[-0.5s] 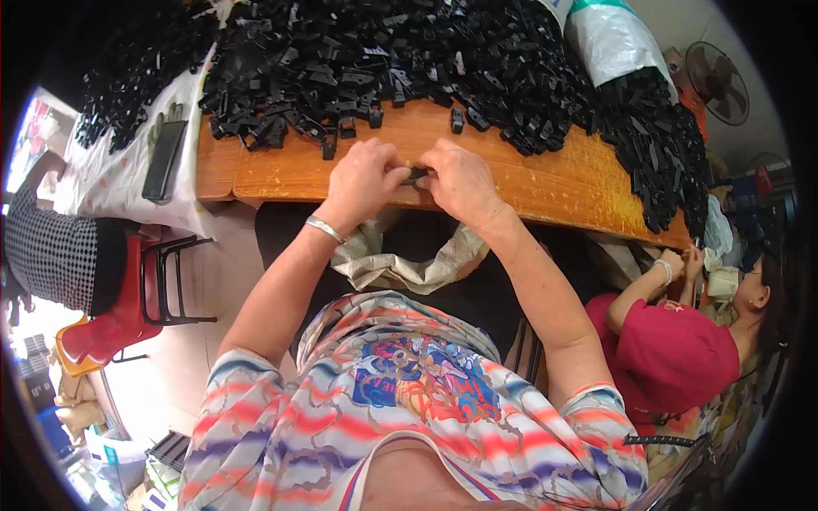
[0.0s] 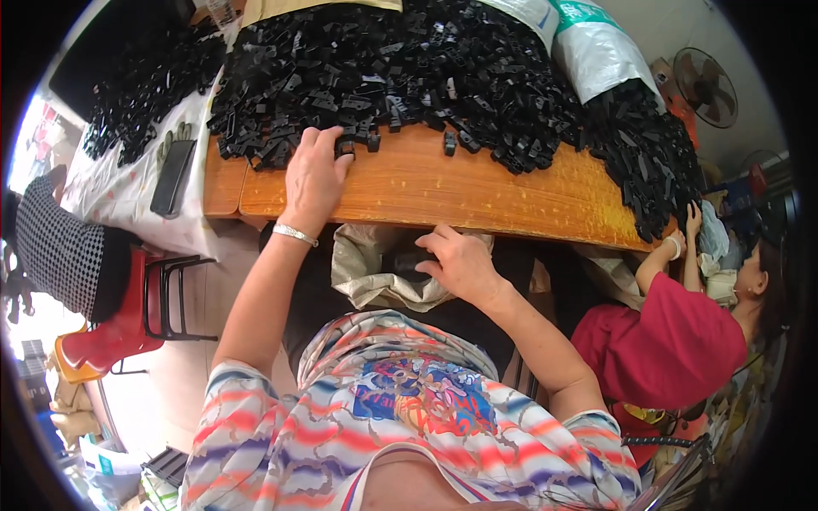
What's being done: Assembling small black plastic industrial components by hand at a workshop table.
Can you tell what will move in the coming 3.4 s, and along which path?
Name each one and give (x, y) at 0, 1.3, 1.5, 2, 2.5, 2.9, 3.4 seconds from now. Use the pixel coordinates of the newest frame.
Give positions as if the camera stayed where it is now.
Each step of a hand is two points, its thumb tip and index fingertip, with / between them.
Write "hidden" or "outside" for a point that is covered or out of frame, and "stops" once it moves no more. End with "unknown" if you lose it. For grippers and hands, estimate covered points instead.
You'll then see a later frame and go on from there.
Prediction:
black plastic clip housing: (345, 148) (402, 183) (403, 185) (402, 188) (405, 250) hidden hidden
black plastic clip lever: (450, 143) (444, 182) (429, 174) (408, 184) (410, 248) hidden hidden
black plastic clip housing: (327, 172) (327, 172) (327, 172) (327, 172) (330, 166) (331, 162) (368, 173)
left hand: (346, 158)/(341, 136) (391, 194)/(390, 172) (393, 194)/(390, 176) (397, 183)/(387, 182) (356, 178)/(342, 165) (340, 163)/(327, 155) (370, 172)/(364, 156)
right hand: (422, 260)/(425, 243) (444, 186)/(451, 176) (431, 185)/(435, 173) (412, 192)/(413, 180) (414, 257)/(414, 238) (439, 191)/(443, 183) (456, 155)/(468, 144)

